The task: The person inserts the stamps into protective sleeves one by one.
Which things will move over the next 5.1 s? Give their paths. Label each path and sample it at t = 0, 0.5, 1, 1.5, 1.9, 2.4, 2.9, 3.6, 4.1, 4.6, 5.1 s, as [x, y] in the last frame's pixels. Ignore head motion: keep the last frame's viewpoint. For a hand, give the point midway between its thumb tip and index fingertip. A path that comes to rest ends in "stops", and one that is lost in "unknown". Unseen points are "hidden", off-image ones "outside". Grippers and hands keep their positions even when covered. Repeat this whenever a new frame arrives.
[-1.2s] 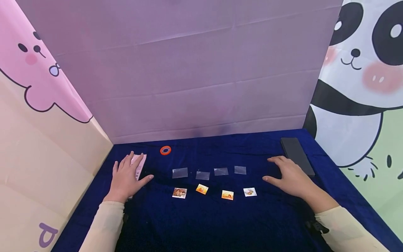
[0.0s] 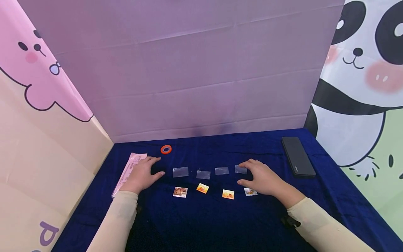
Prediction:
clear plastic sleeve: [181, 172] [181, 172] [181, 172] [180, 173] [173, 171] [167, 174] [162, 176] [147, 175] stops
brown picture stamp: [180, 192] [180, 192] [180, 192] [180, 192] [180, 192] [180, 192] [180, 192] [180, 192] [180, 192] [181, 190] [187, 187]
left hand: [171, 164] [178, 165] [183, 168] [182, 172] [175, 171] [169, 173] [164, 177] [150, 176] stops
right hand: [244, 172] [238, 175] [232, 178] [226, 179] [219, 178] [210, 179] [203, 181] [193, 185] [190, 188] [193, 189] [200, 185]

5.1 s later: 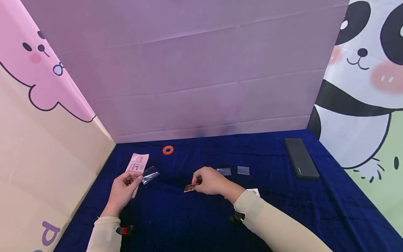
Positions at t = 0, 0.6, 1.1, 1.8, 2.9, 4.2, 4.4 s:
clear plastic sleeve: [150, 175] [159, 175] [173, 176] [194, 167] [210, 149] [209, 154] [209, 154]
brown picture stamp: [190, 188] [207, 180] [215, 179] [217, 172] [228, 148] stops
left hand: [152, 175] [161, 174] [175, 173] [197, 165] [212, 148] [211, 152] [212, 152]
right hand: [202, 186] [217, 179] [225, 177] [228, 171] [240, 148] stops

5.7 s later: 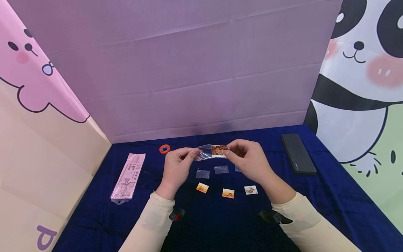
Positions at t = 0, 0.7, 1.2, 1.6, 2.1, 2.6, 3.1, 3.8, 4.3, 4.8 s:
clear plastic sleeve: [205, 152] [208, 153] [209, 154] [210, 155] [210, 156] [212, 156] [212, 152] [212, 153] stops
brown picture stamp: [219, 150] [218, 153] [215, 154] [214, 155] [213, 156] [214, 156] [215, 152] [214, 153] stops

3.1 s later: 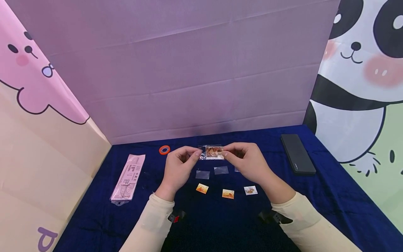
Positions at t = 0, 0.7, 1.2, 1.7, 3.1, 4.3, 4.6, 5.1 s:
clear plastic sleeve: [211, 153] [212, 154] [213, 155] [213, 155] [209, 153] [183, 151] [181, 155] [180, 160]
brown picture stamp: [214, 153] [213, 154] [213, 155] [211, 155] [207, 153] [182, 151] [179, 155] [179, 160]
left hand: [208, 151] [210, 153] [212, 154] [212, 154] [207, 153] [184, 150] [183, 153] [182, 157]
right hand: [230, 152] [229, 153] [229, 154] [228, 155] [229, 154] [218, 169] [215, 173] [212, 179]

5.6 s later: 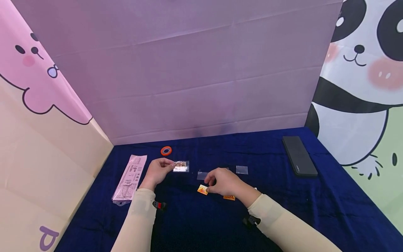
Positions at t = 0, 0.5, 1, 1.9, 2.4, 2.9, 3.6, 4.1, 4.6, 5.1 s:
orange and yellow stamp: [203, 190] [203, 189] [203, 190] [202, 193] [204, 193] [209, 179] [222, 161] [234, 151] [239, 146] [237, 146]
left hand: [183, 163] [183, 167] [183, 169] [182, 168] [182, 168] [187, 165] [200, 166] [206, 169] [207, 171] [208, 174]
right hand: [213, 185] [214, 188] [213, 189] [213, 191] [215, 189] [221, 176] [232, 158] [243, 148] [248, 143] [246, 144]

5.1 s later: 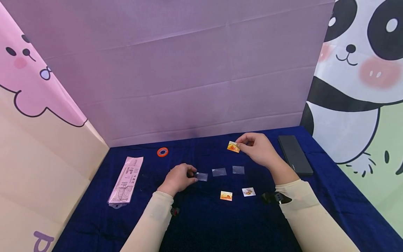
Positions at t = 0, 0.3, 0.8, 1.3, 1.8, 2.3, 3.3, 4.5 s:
clear plastic sleeve: [201, 177] [202, 176] [202, 175] [202, 175] [203, 175] [202, 175] [200, 168] [195, 150]
left hand: [205, 174] [205, 176] [205, 175] [204, 175] [203, 173] [205, 174] [202, 166] [198, 150]

